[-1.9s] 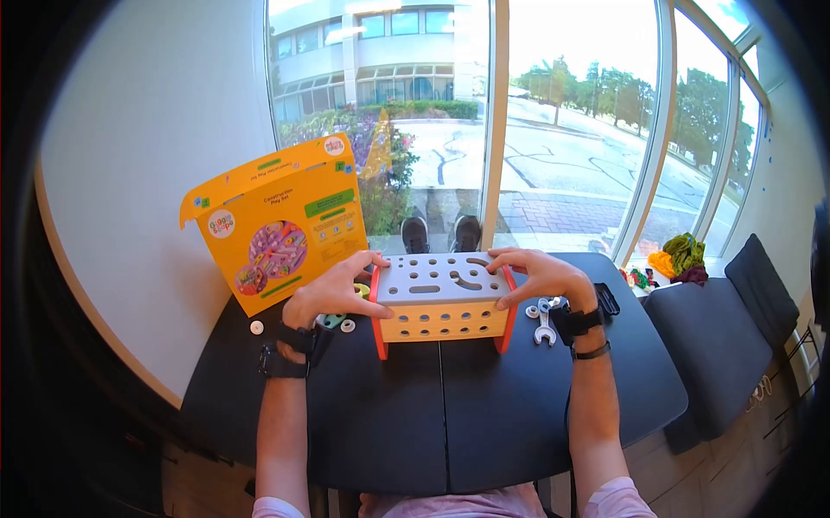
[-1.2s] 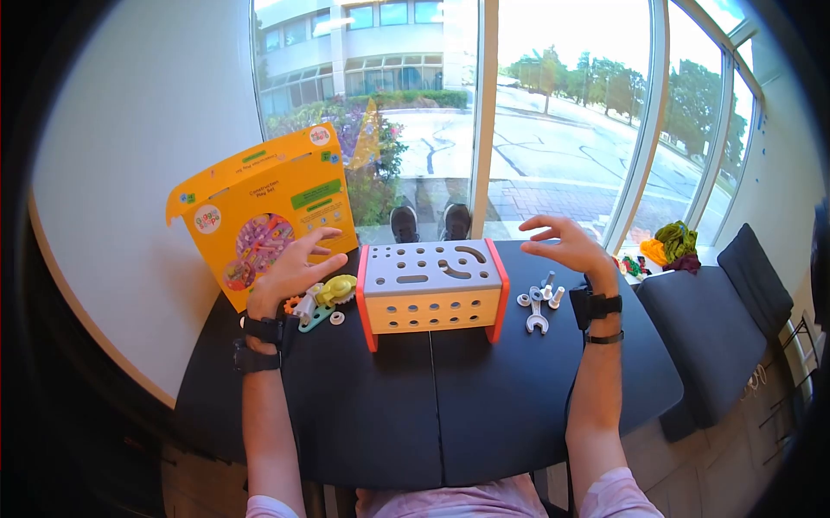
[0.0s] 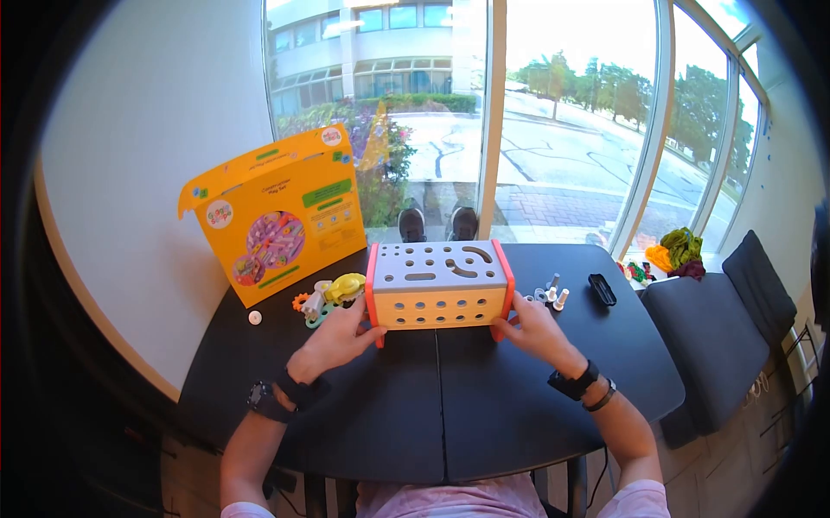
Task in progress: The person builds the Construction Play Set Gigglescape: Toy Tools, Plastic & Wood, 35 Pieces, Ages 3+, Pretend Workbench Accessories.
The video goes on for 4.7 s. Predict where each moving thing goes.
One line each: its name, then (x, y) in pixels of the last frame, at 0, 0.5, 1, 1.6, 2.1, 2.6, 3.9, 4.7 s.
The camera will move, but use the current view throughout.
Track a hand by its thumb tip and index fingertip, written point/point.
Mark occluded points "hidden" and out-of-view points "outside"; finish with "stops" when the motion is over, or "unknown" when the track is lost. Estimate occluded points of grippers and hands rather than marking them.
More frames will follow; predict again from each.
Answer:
white toy wrench: (539, 297) (539, 297) (539, 297) (535, 328) (516, 365) (544, 324) (466, 376) (447, 385)
white toy nut: (345, 314) (345, 314) (345, 314) (345, 314) (350, 323) (347, 326) (435, 378) (425, 357)
left hand: (383, 330)/(376, 297) (372, 308)/(365, 311) (386, 267)/(369, 289) (328, 314)/(327, 307) (346, 325)/(349, 321) (348, 331)/(347, 321) (427, 386)/(436, 356) (411, 346)/(416, 349)
right hand: (494, 322)/(504, 307) (511, 299)/(520, 305) (509, 261)/(521, 289) (545, 326)/(535, 323) (532, 365)/(524, 363) (548, 329)/(544, 320) (483, 380)/(463, 360) (454, 409)/(434, 382)

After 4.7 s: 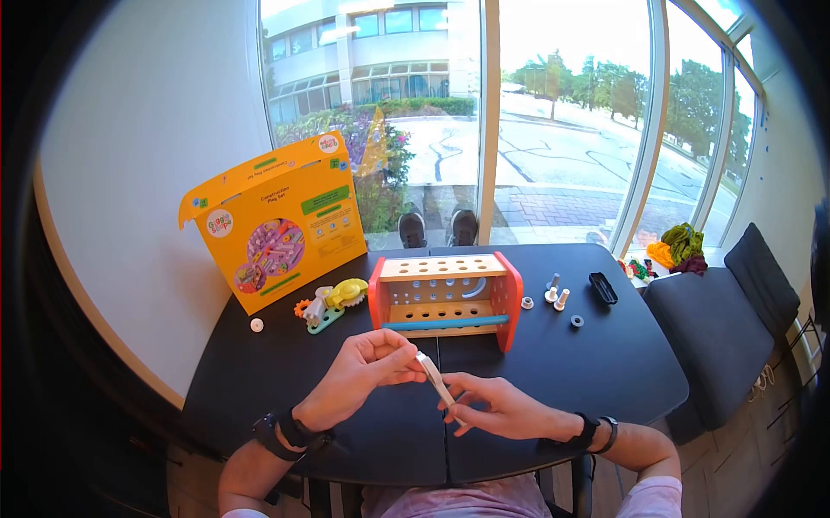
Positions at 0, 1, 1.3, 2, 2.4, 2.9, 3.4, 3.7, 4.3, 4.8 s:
wooden toy toolbox with red ends: (445, 300) (453, 300) (470, 299) stops
white toy wrench: (440, 386) (446, 385) (457, 375) (443, 350) (441, 340) (431, 337) (426, 332) (426, 329) stops
white toy nut: (421, 359) (437, 358) (451, 349) (439, 318) (438, 310) (429, 310) (423, 306) (423, 304) (420, 304) hidden
white toy bolt: (257, 325) (257, 325) (257, 325) (259, 320) (261, 318) (355, 304) (396, 305) stops
left hand: (408, 349)/(413, 352) (393, 340)/(391, 314) (411, 339)/(410, 315) (264, 309)/(266, 299) (266, 325)/(261, 315) (355, 305)/(356, 298) (397, 311)/(397, 304) (403, 310)/(405, 303) stops
right hand: (452, 411)/(433, 384) (454, 395)/(436, 390) (463, 387)/(449, 382) (448, 354)/(437, 350) (444, 344)/(436, 342) (431, 342)/(423, 338) (427, 334)/(420, 332) (428, 332)/(422, 328) (422, 330)/(417, 326) (421, 334)/(416, 336)

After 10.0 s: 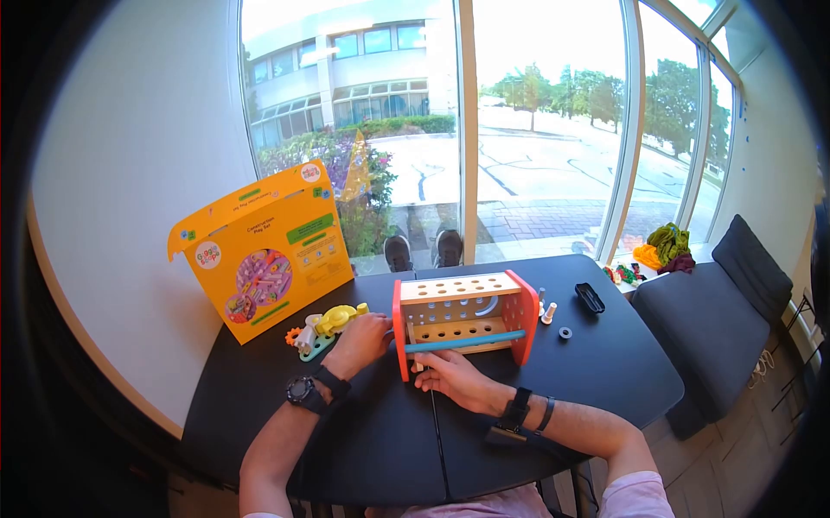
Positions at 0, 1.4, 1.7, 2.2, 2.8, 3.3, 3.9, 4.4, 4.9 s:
wooden toy toolbox with red ends: (464, 321) (447, 328) stops
white toy wrench: (414, 350) (491, 357) (468, 379) (419, 362) (432, 395) (442, 378) (447, 378) (458, 397) (458, 398)
gray toy nut: (564, 333) (564, 333) (564, 333) (565, 328) (565, 324) (499, 357) (475, 371) (471, 375) (452, 361)
left hand: (393, 336)/(392, 331) (392, 352)/(390, 304) (407, 373)/(403, 328) (431, 385)/(429, 378) (415, 409)/(416, 386) (427, 393)/(428, 363) (433, 394)/(438, 355) (460, 420)/(470, 387) (459, 397)/(478, 397)
right hand: (418, 356)/(412, 359) (507, 395)/(491, 374) (488, 413)/(470, 393) (518, 327)/(511, 323) (560, 332)/(555, 321) (511, 341)/(509, 354) (487, 354)/(473, 365) (477, 387)/(473, 389) (531, 265)/(535, 271)

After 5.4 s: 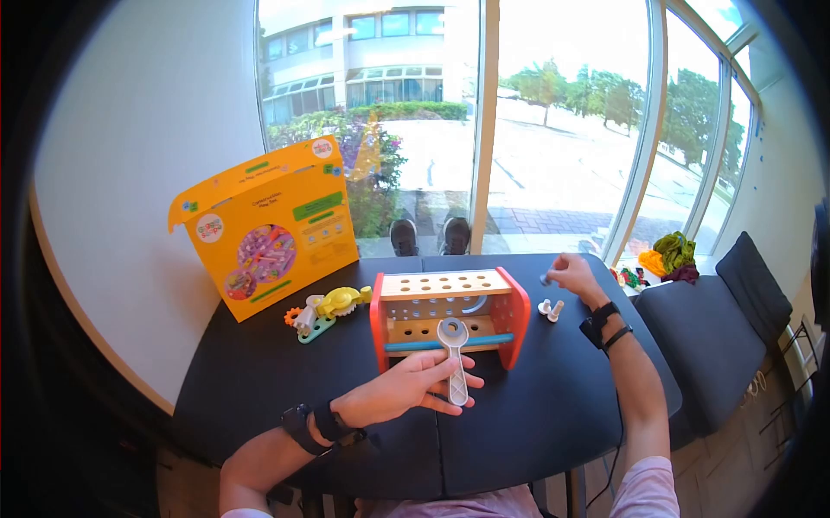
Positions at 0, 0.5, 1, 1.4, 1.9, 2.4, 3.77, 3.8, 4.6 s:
white toy wrench: (455, 363) (476, 334) (471, 322) stops
gray toy nut: (451, 330) (476, 305) (470, 303) (467, 302) (468, 302) (464, 302) hidden hidden hidden
gray toy bolt: (546, 278) (485, 247) (471, 257) (464, 265) (464, 274) stops
left hand: (457, 356)/(472, 368) (478, 330)/(490, 336) (470, 310)/(484, 317) stops
right hand: (546, 274)/(552, 273) (487, 254)/(483, 242) (475, 259)/(470, 250) (468, 271)/(456, 263) (463, 278)/(456, 268) (464, 275)/(461, 272) (448, 271)/(468, 270) stops

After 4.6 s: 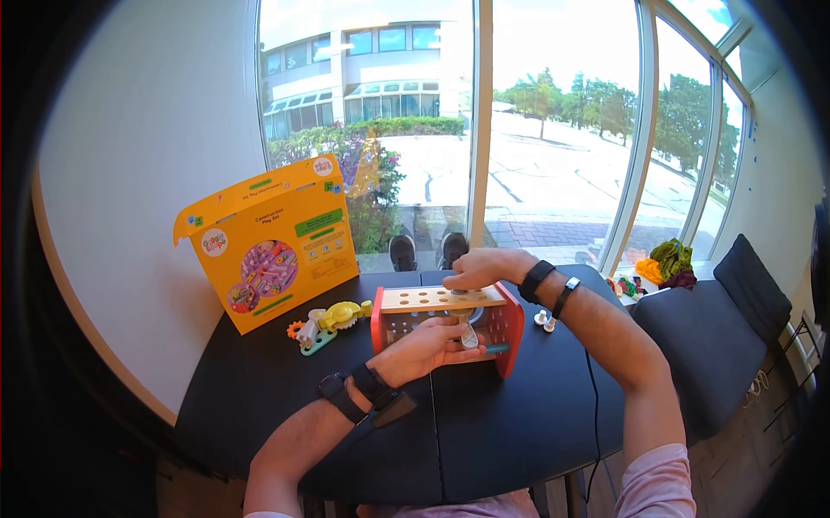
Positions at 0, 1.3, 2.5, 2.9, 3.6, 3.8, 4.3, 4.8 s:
white toy wrench: (467, 332) (465, 329) (466, 328) (466, 328) (465, 332) (468, 351) (480, 355) (560, 292)
left hand: (466, 323)/(475, 327) (465, 319)/(473, 324) (464, 317)/(473, 321) (464, 317)/(473, 322) (465, 324)/(473, 328) (469, 355)/(478, 354) (472, 372)/(491, 358) (401, 324)/(406, 317)
right hand: (446, 286)/(469, 283) (444, 285)/(468, 285) (447, 282)/(469, 283) (448, 285)/(466, 285) (449, 281)/(476, 280) (467, 280)/(500, 284) (487, 376)/(477, 358) (561, 304)/(565, 294)

